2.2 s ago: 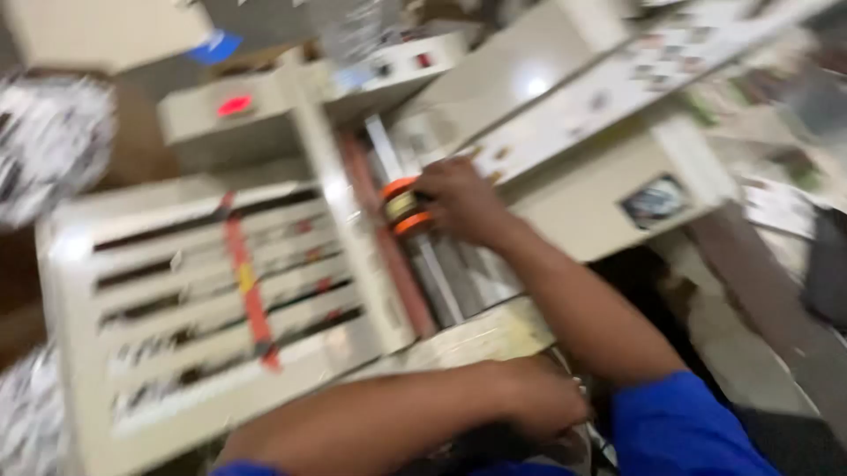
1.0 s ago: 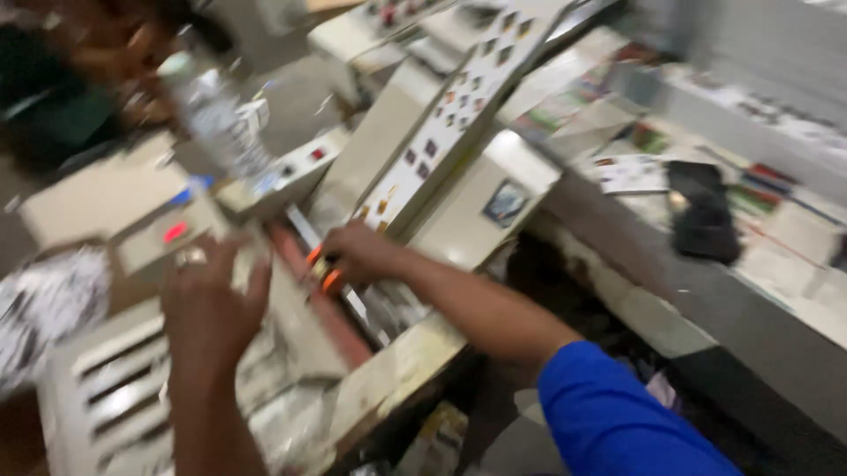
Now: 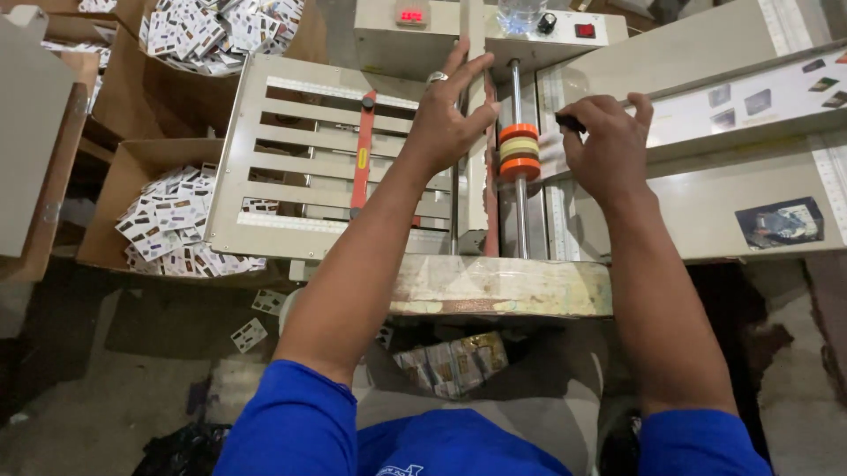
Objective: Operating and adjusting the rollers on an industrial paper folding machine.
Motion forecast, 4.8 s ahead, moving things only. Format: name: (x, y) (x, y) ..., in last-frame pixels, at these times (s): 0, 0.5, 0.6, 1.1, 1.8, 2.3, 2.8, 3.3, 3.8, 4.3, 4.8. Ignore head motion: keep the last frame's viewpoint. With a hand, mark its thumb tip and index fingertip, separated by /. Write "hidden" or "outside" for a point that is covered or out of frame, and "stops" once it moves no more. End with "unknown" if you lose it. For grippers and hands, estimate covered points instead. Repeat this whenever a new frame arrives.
black cloth: (569, 122) (571, 122) (574, 124) (574, 125) (544, 148) (539, 146) (545, 111) (548, 109) (532, 111) (538, 111) (526, 104)
left hand: (492, 113)/(494, 62) (493, 114)/(496, 64) (492, 114)/(496, 65) (495, 115)/(496, 66) (497, 114)/(498, 66) (496, 113)/(497, 66) (540, 146)/(543, 85) (524, 108)/(536, 64) (532, 117)/(532, 100) (530, 122)/(539, 96) (520, 100)/(514, 88)
right hand: (570, 128)/(563, 118) (571, 126)/(566, 118) (573, 131)/(567, 122) (574, 132)/(570, 121) (549, 159)/(538, 142) (542, 158)/(530, 143) (545, 119)/(550, 99) (573, 96)/(569, 85) (535, 126)/(535, 84) (542, 126)/(551, 89) (496, 157)/(536, 83)

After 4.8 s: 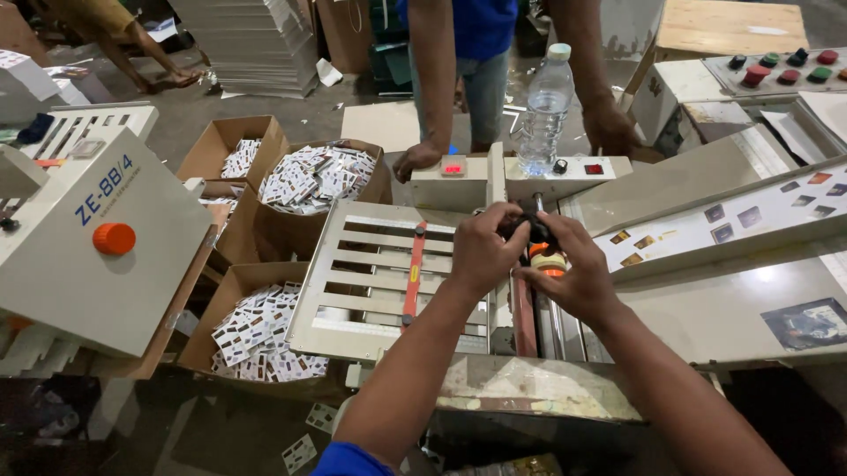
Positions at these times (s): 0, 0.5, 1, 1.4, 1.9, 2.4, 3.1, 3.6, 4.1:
black cloth: (533, 227) (557, 242) (542, 235) (543, 232) (576, 225) (615, 204) (613, 204) (556, 257) (554, 259)
left hand: (529, 225)/(523, 217) (547, 242)/(535, 198) (530, 234)/(519, 227) (532, 239)/(529, 234) (532, 228)/(525, 220) (521, 219)/(516, 214) (515, 220)/(511, 214) (514, 224)/(514, 217) (524, 230)/(518, 246)
right hand: (514, 267)/(538, 213) (553, 243)/(554, 224) (529, 254)/(545, 212) (538, 236)/(535, 218) (576, 228)/(575, 214) (627, 203)/(626, 199) (613, 209)/(620, 187) (555, 272)/(547, 250) (555, 270)/(543, 254)

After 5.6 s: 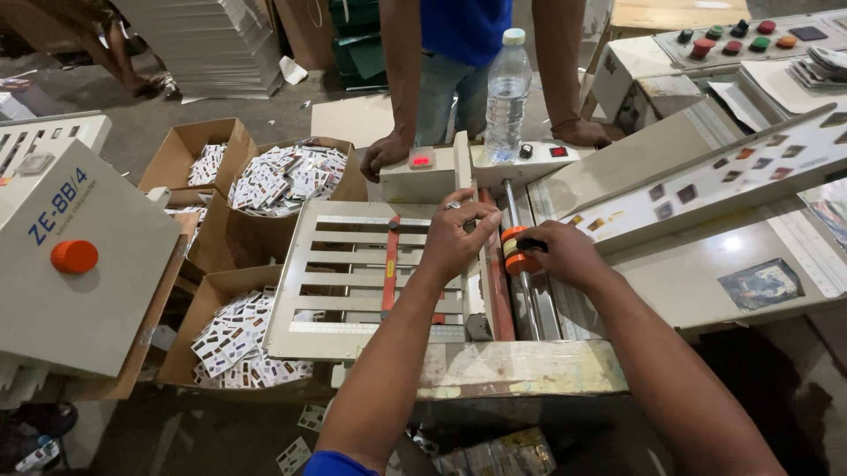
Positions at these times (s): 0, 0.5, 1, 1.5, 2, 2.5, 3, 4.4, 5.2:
black cloth: (531, 245) (529, 245) (529, 243) (527, 243) (529, 241) (595, 184) (601, 187) (534, 246) (536, 243)
right hand: (530, 257)/(521, 243) (529, 257)/(521, 240) (531, 254)/(520, 238) (528, 254)/(518, 240) (531, 253)/(518, 236) (606, 180)/(603, 169) (617, 182)/(607, 164) (538, 256)/(526, 239) (534, 252)/(520, 235)

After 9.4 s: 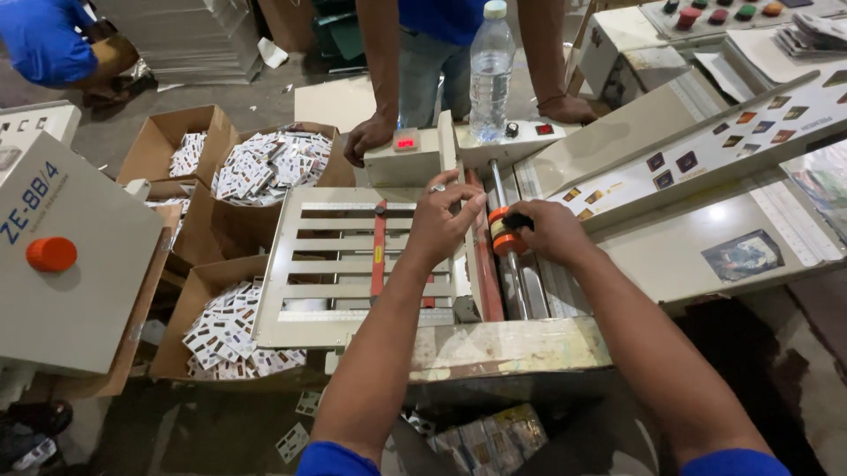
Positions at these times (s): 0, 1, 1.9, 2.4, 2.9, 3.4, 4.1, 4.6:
black cloth: (517, 221) (512, 222) (511, 219) (525, 201) (516, 219) stops
right hand: (523, 235)/(510, 221) (521, 235)/(507, 221) (521, 231)/(508, 218) (535, 212)/(525, 201) (522, 231)/(510, 215) stops

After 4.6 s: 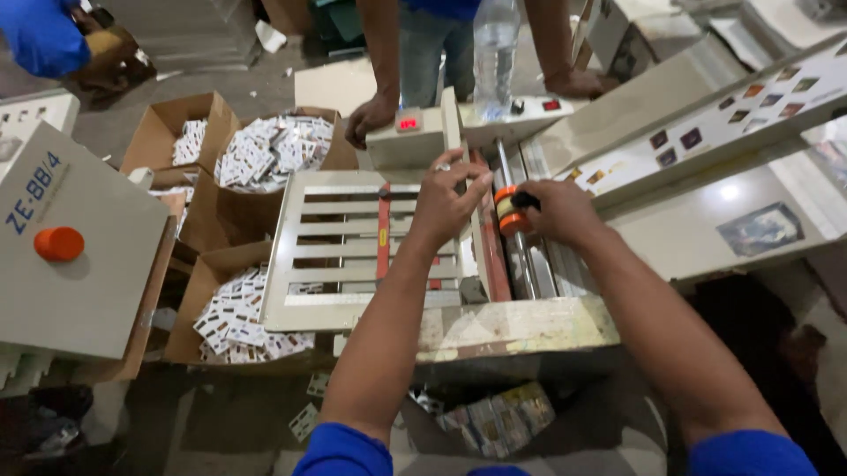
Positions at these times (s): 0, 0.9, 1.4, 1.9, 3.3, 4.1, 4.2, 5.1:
black cloth: (525, 201) (524, 200) (524, 202) (523, 201) (523, 202) (536, 196) (538, 174) (533, 182)
right hand: (531, 215)/(520, 200) (528, 212)/(519, 196) (527, 213)/(519, 197) (527, 214)/(518, 199) (527, 213)/(518, 198) (548, 204)/(541, 195) (551, 182)/(534, 167) (546, 188)/(532, 174)

